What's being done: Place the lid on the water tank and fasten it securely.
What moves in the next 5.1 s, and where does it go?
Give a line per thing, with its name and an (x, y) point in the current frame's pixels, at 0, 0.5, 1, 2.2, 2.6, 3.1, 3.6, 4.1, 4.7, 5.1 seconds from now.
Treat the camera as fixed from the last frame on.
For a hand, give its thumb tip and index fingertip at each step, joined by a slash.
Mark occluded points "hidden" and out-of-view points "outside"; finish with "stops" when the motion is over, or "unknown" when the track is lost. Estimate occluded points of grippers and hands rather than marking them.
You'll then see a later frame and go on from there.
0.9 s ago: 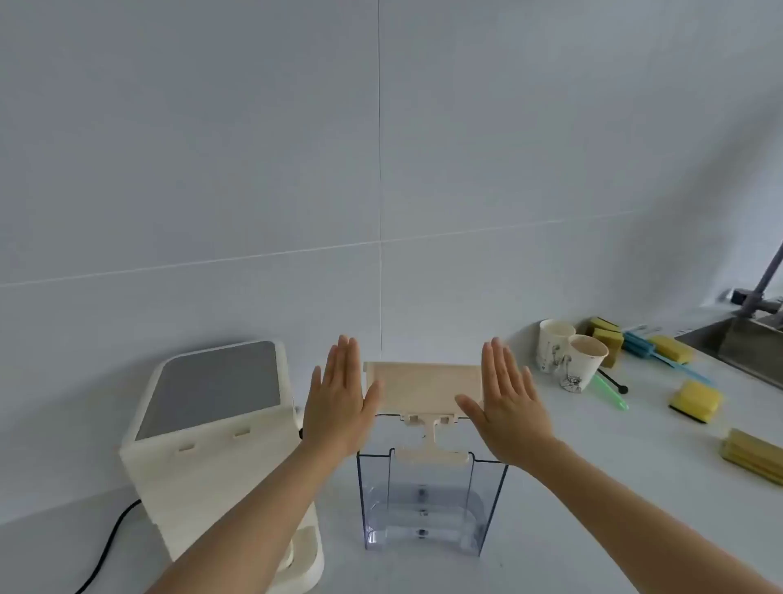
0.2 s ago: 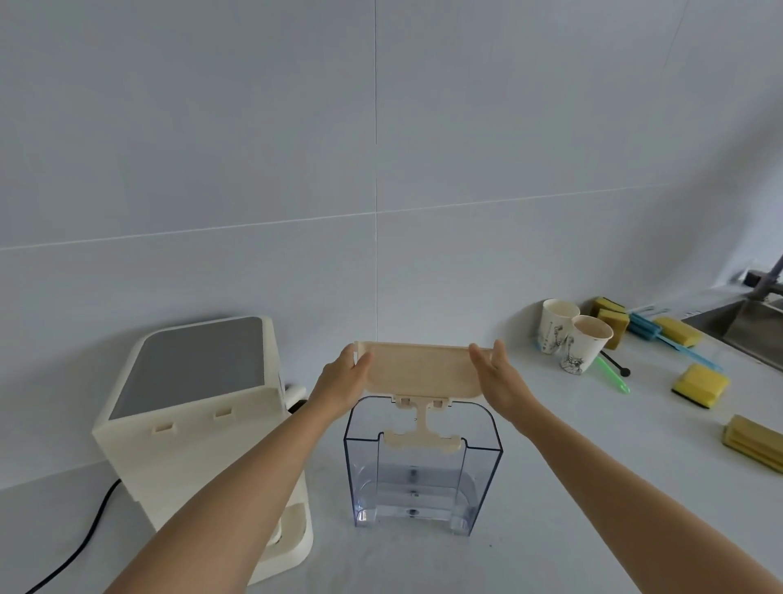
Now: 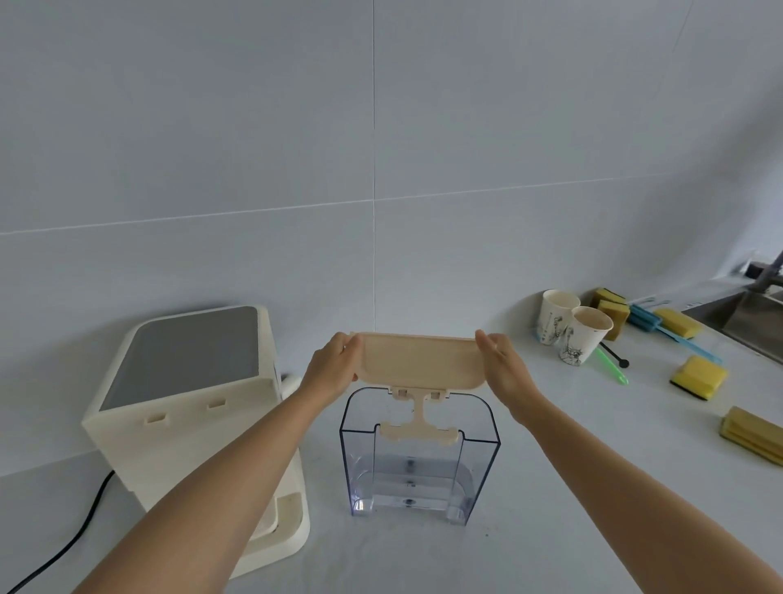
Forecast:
clear plastic water tank: (414, 461) (414, 461) (414, 461) (417, 468) (413, 485) (405, 534) (402, 537) (404, 532) (389, 510) (387, 507)
cream water tank lid: (420, 361) (420, 367) (417, 398) (420, 415) (420, 432) (410, 453) (415, 450) (419, 446) (389, 444) (389, 444)
left hand: (362, 333)/(359, 352) (349, 342)/(346, 371) (346, 389)/(340, 425) (391, 415)/(340, 426) (378, 413)/(332, 414) (400, 392)/(412, 411) (421, 466)/(408, 431) (449, 521)/(398, 443) (360, 513)/(357, 445) (339, 495)/(333, 426)
right hand: (478, 331)/(480, 337) (489, 344)/(479, 367) (488, 400)/(478, 386) (456, 406)/(448, 413) (458, 437)/(459, 446) (412, 497)/(436, 526) (442, 405)/(453, 400) (399, 390)/(398, 373) (415, 403)/(434, 389) (427, 421)/(445, 400)

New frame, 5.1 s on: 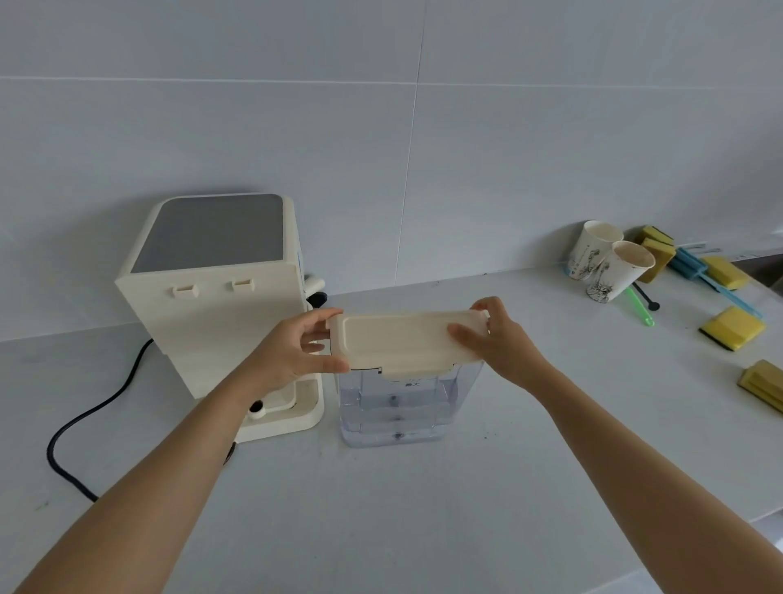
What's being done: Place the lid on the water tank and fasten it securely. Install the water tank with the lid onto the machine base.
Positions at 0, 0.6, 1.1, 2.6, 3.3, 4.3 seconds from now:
clear plastic water tank: (399, 396) (400, 397) (403, 397) (223, 364) stops
cream water tank lid: (407, 339) (411, 340) (415, 338) (217, 286) (219, 294) (222, 294)
left hand: (358, 372)/(354, 316) (372, 408)/(349, 346) (374, 405)/(354, 349) (172, 380)/(160, 366) (178, 375)/(167, 350) (183, 375)/(162, 352)
right hand: (447, 324)/(467, 308) (439, 405)/(449, 339) (436, 413)/(444, 356) (260, 372)/(283, 320) (259, 374)/(282, 319) (262, 378)/(285, 326)

